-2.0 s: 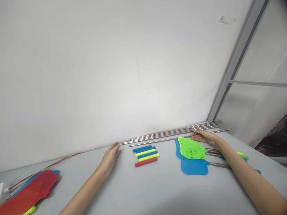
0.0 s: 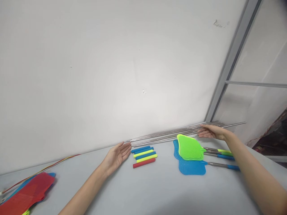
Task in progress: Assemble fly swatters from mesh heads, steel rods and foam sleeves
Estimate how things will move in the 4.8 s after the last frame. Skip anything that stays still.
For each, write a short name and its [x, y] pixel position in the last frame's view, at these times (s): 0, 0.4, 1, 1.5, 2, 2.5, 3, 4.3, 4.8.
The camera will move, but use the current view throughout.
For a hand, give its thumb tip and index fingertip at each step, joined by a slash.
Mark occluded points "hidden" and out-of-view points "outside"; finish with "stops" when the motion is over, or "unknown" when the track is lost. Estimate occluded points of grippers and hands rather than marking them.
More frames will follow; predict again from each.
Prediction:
steel rod: [184, 134] [183, 134] [184, 135] [176, 130] [170, 135] [165, 134] [160, 136] [181, 149] [179, 156]
left hand: [125, 143]/[130, 143] [125, 142]/[127, 141] [126, 142]/[129, 141] [126, 142]/[129, 141] [113, 127]/[125, 129] [115, 159]/[117, 160] [101, 166]/[115, 161] [132, 160]/[138, 162] [141, 166]/[140, 174]
right hand: [200, 126]/[199, 131] [200, 125]/[199, 130] [200, 125]/[198, 128] [202, 118]/[198, 122] [196, 118]/[192, 122] [191, 120]/[187, 124] [186, 122]/[182, 123] [162, 149]/[156, 166] [153, 159]/[151, 177]

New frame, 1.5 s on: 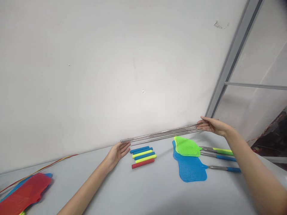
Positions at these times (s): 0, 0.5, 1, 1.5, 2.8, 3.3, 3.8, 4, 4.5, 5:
steel rod: [175, 130] [169, 136] [165, 134] [161, 136] [183, 149] [180, 156] [184, 166] [185, 169] [183, 172] [183, 182]
left hand: [125, 143]/[128, 141] [112, 128]/[124, 129] [113, 160]/[116, 160] [99, 167]/[114, 161] [131, 161]/[137, 163] [140, 167]/[139, 175] [139, 176]/[137, 187] [140, 178]/[139, 188] [138, 190]/[142, 195] [134, 201]/[143, 202]
right hand: [201, 119]/[197, 123] [195, 119]/[192, 122] [190, 121]/[186, 124] [186, 122]/[181, 124] [161, 150]/[156, 167] [152, 160]/[150, 178] [152, 165]/[148, 191] [154, 167]/[149, 193] [154, 167]/[153, 206] [154, 174]/[154, 212]

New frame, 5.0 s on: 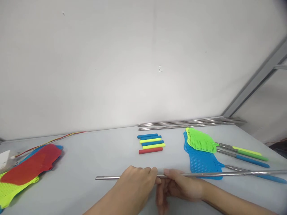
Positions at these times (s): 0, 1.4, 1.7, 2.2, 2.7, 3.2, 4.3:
steel rod: [193, 175] [187, 159] [196, 158] [193, 159] [193, 159] [193, 158] [189, 161]
left hand: [141, 186]/[149, 188] [151, 155]/[137, 161] [151, 157]/[141, 161] [151, 159]/[139, 168] [149, 160]/[140, 168] [148, 160]/[141, 167] [148, 153]/[138, 155]
right hand: [165, 164]/[165, 206] [163, 153]/[164, 168] [164, 153]/[164, 169] [165, 150]/[166, 169] [165, 150]/[165, 170] [165, 150]/[165, 170] [167, 150]/[167, 166]

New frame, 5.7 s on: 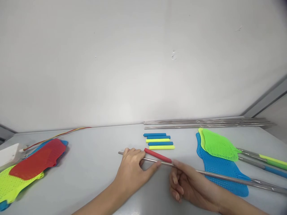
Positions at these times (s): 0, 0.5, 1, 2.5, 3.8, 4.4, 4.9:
steel rod: [203, 173] [202, 180] [203, 179] [208, 174] [207, 181] [206, 181] [206, 179]
left hand: [158, 163]/[145, 168] [160, 165]/[143, 170] [160, 164]/[145, 170] [156, 159]/[148, 157] [161, 167]/[144, 175] [160, 168]/[145, 178] [161, 168]/[148, 178]
right hand: [178, 157]/[177, 185] [176, 162]/[174, 192] [176, 162]/[175, 192] [181, 155]/[177, 182] [181, 162]/[176, 200] [179, 163]/[175, 199] [177, 162]/[175, 197]

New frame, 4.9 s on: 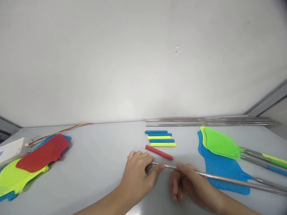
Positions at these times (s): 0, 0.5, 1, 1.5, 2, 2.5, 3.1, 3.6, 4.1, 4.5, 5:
steel rod: [208, 176] [207, 171] [207, 176] [205, 183] [206, 173] [211, 172] [209, 169] [209, 167] [214, 168] [219, 172] [217, 175]
left hand: [162, 164]/[149, 174] [162, 164]/[150, 172] [162, 167]/[150, 174] [160, 173]/[155, 186] [163, 172]/[158, 183] [157, 158]/[154, 156] [134, 136]/[134, 148] [139, 146]/[131, 154] [134, 150]/[132, 152] [137, 145]/[133, 152] [140, 139]/[136, 149]
right hand: [178, 159]/[176, 193] [178, 157]/[177, 189] [177, 158]/[175, 194] [176, 168]/[173, 210] [177, 160]/[174, 198] [179, 153]/[175, 181] [181, 152]/[176, 176] [179, 153]/[175, 173] [180, 151]/[175, 170] [182, 151]/[172, 168] [183, 149]/[168, 164]

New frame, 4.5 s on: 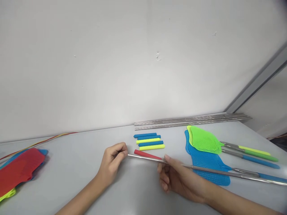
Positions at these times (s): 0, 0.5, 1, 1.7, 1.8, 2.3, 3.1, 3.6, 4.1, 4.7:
steel rod: [202, 169] [200, 172] [199, 168] [195, 166] [195, 165] [196, 166] [195, 165] stops
left hand: [124, 152]/[120, 160] [127, 146]/[123, 156] [130, 147]/[122, 160] [133, 153]/[122, 164] [133, 153]/[122, 164] [134, 154]/[124, 166] [136, 156]/[125, 169] stops
right hand: [169, 153]/[159, 171] [170, 151]/[156, 168] [168, 152]/[158, 167] [169, 152]/[161, 171] [169, 152]/[161, 171] [170, 152]/[163, 174] [170, 153]/[164, 177] stops

